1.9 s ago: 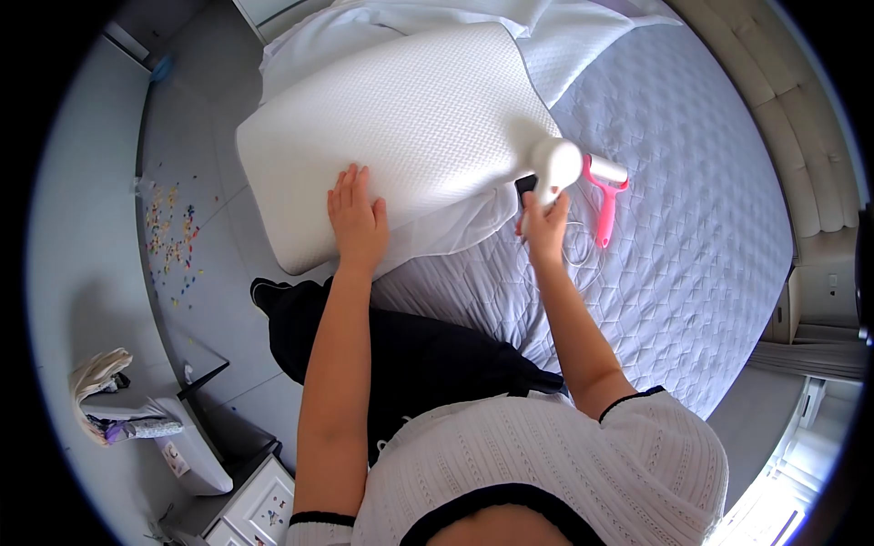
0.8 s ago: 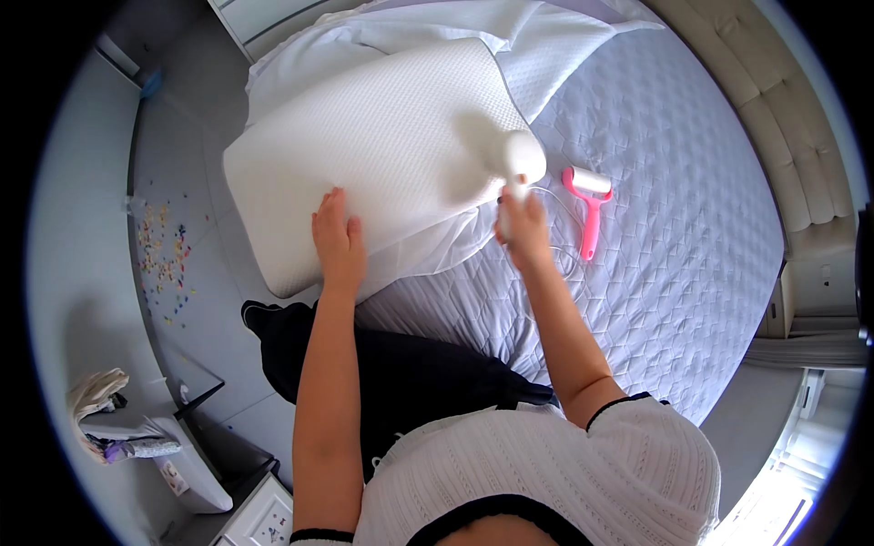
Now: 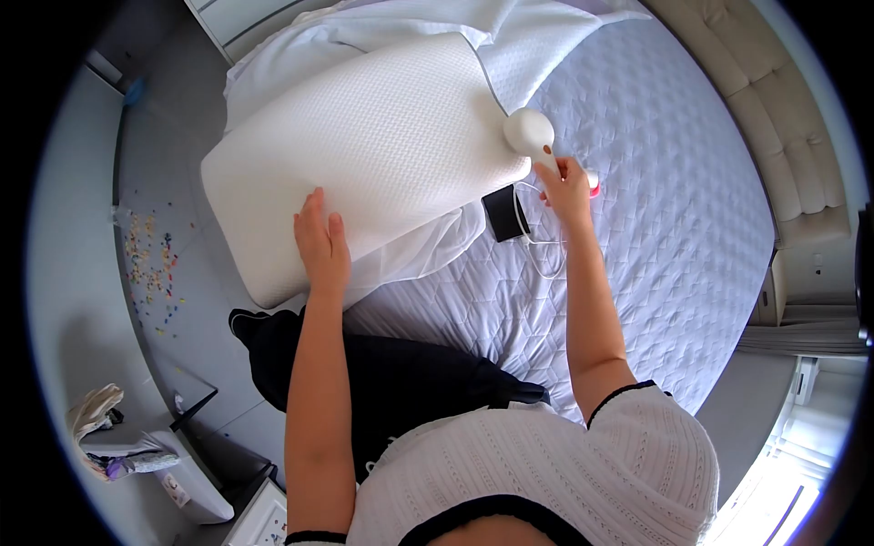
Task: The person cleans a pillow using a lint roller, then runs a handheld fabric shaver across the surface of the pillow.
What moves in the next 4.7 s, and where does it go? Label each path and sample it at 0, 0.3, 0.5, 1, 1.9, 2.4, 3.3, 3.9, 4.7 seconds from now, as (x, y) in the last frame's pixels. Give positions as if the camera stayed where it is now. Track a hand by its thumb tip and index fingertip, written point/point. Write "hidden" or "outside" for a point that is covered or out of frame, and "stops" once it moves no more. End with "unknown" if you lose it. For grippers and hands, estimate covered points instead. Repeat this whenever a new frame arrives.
white handheld fabric shaver: (534, 138) (523, 115) (547, 147) (529, 130) (451, 22) (475, 39) (517, 120) (456, 167) (497, 133)
right hand: (535, 164)/(546, 166) (533, 132)/(539, 137) (554, 171)/(555, 176) (540, 156)/(541, 155) (459, 36)/(474, 40) (487, 57)/(499, 60) (531, 145)/(540, 138) (467, 205)/(480, 185) (498, 169)/(515, 153)

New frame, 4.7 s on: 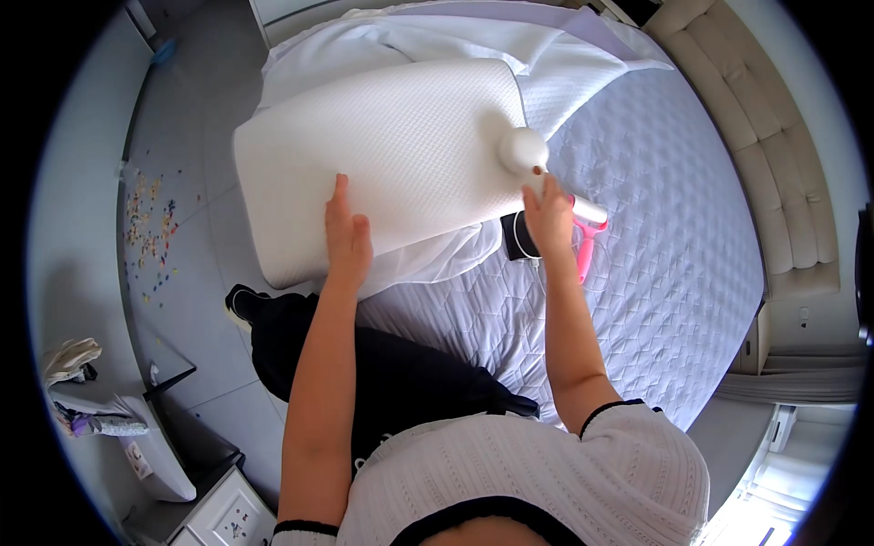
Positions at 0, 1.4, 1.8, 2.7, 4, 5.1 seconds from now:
white handheld fabric shaver: (527, 158) (467, 143) (380, 170) (404, 131) (339, 121) (341, 96)
left hand: (362, 217)/(341, 177) (332, 195)/(325, 183) (322, 196)/(319, 183) (334, 190)/(328, 178) stops
right hand: (524, 192)/(541, 179) (462, 178)/(478, 155) (393, 209)/(400, 176) (402, 167)/(418, 143) (355, 158)/(358, 129) (355, 126)/(362, 100)

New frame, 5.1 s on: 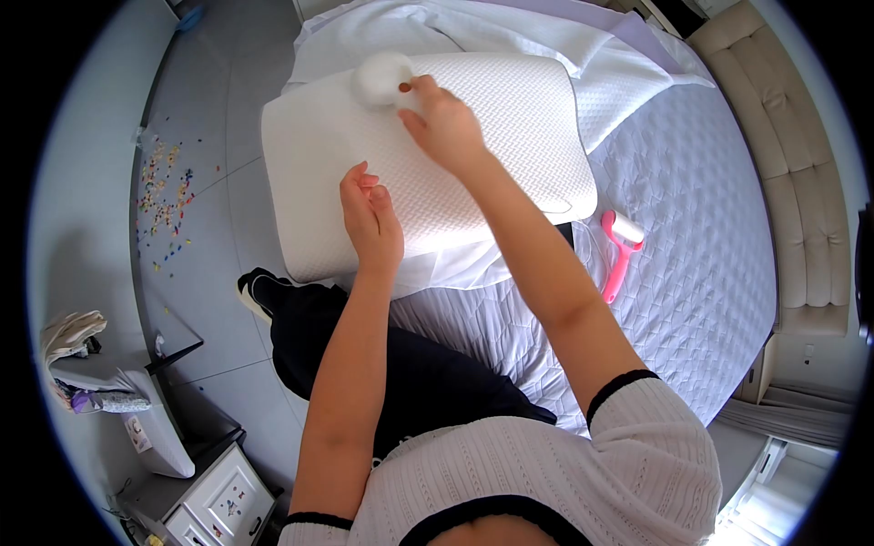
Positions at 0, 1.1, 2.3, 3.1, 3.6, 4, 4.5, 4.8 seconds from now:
white handheld fabric shaver: (391, 82) (483, 63) (507, 83) (542, 95) (523, 104) (443, 122) (432, 91) (423, 55)
left hand: (378, 182)/(366, 166) (392, 161)/(369, 143) (401, 148)/(388, 114) unknown
right hand: (404, 117)/(414, 89) (490, 93)/(502, 68) (501, 119)/(522, 94) (535, 127)/(558, 108) (515, 144)/(538, 121) (448, 165)/(466, 126) (444, 136)/(456, 91) (444, 83)/(450, 50)

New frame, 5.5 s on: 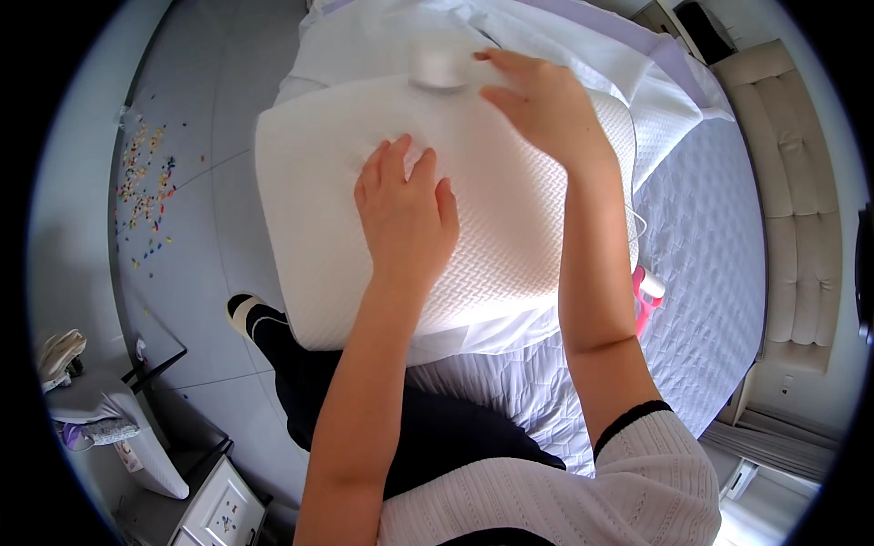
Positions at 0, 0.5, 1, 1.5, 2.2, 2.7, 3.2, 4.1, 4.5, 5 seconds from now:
white handheld fabric shaver: (453, 64) (394, 72) (549, 62) (448, 58) (525, 72) (543, 85) (546, 85) (545, 95) (544, 92) (574, 103)
right hand: (488, 92)/(486, 58) (442, 91)/(436, 58) (575, 75)/(574, 62) (488, 67)/(485, 41) (549, 102)/(550, 73) (568, 123)/(572, 91) (565, 123)/(576, 90) (563, 141)/(580, 108) (561, 138)/(579, 105) (584, 146)/(604, 117)

